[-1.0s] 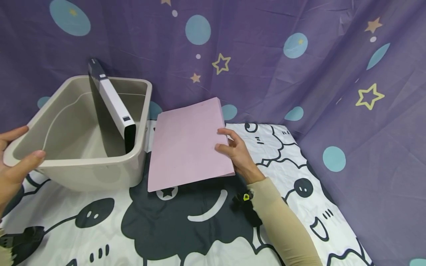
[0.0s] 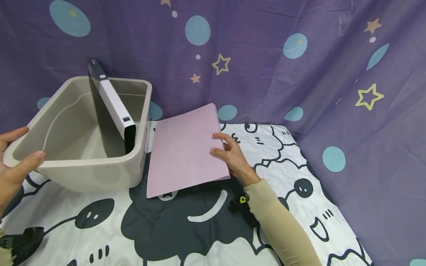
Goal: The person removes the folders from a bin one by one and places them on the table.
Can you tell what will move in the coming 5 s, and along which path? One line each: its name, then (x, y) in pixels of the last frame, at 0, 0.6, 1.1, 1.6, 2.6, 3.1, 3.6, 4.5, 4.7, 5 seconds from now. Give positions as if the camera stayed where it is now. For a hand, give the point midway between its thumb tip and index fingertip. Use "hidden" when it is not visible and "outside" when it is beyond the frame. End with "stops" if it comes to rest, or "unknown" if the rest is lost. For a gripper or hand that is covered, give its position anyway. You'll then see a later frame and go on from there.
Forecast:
right hand: (207, 143) (205, 146) (206, 148) (208, 149) (209, 152) (209, 153) stops

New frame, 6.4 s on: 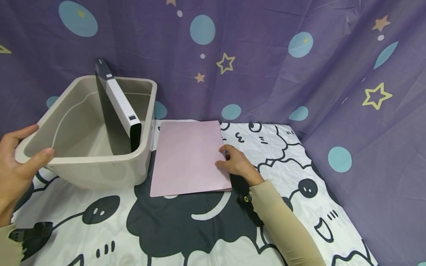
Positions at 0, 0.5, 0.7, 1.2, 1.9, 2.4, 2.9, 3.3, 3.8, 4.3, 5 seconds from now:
right hand: (213, 157) (214, 157) (214, 157) (215, 158) (217, 155) (217, 150) (217, 146) (216, 146) stops

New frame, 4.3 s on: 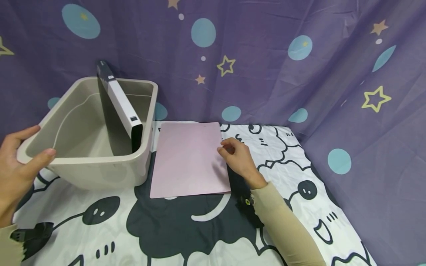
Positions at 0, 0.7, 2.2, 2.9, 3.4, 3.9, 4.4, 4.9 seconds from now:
right hand: (215, 146) (215, 145) (206, 146) (201, 142) (195, 137) (186, 133) (179, 129) (172, 126)

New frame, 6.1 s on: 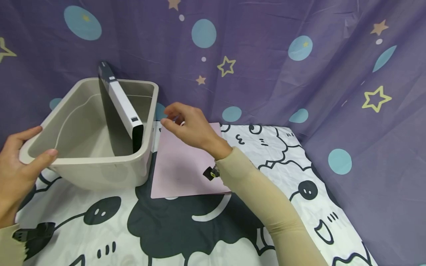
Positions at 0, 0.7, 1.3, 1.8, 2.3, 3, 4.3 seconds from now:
right hand: (159, 119) (147, 110) (134, 104) (125, 104) (118, 105) (105, 108) (113, 115)

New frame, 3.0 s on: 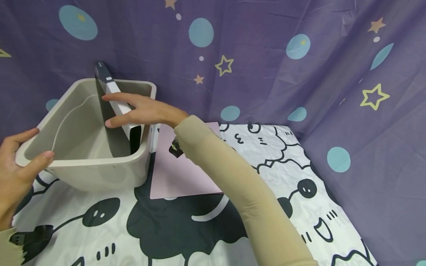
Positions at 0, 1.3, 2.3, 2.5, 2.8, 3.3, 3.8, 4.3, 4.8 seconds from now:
right hand: (102, 109) (110, 116) (115, 117) (117, 117) (119, 118) (120, 116) (124, 113) (130, 110) (130, 110)

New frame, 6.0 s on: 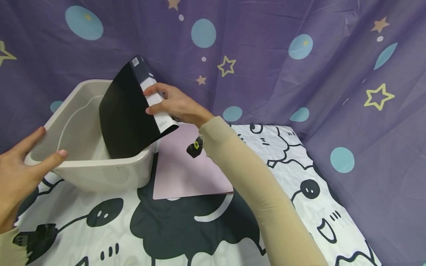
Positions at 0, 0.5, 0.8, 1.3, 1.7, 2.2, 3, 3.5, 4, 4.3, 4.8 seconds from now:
black folder with white spine label: (131, 114) (133, 113) (133, 114) (133, 114) (134, 113) (136, 111) (142, 109) (150, 109) (154, 109) (157, 109) (162, 110)
right hand: (142, 105) (146, 103) (145, 101) (146, 99) (147, 99) (154, 98) (163, 98) (170, 97) (175, 98) (180, 98) (186, 99)

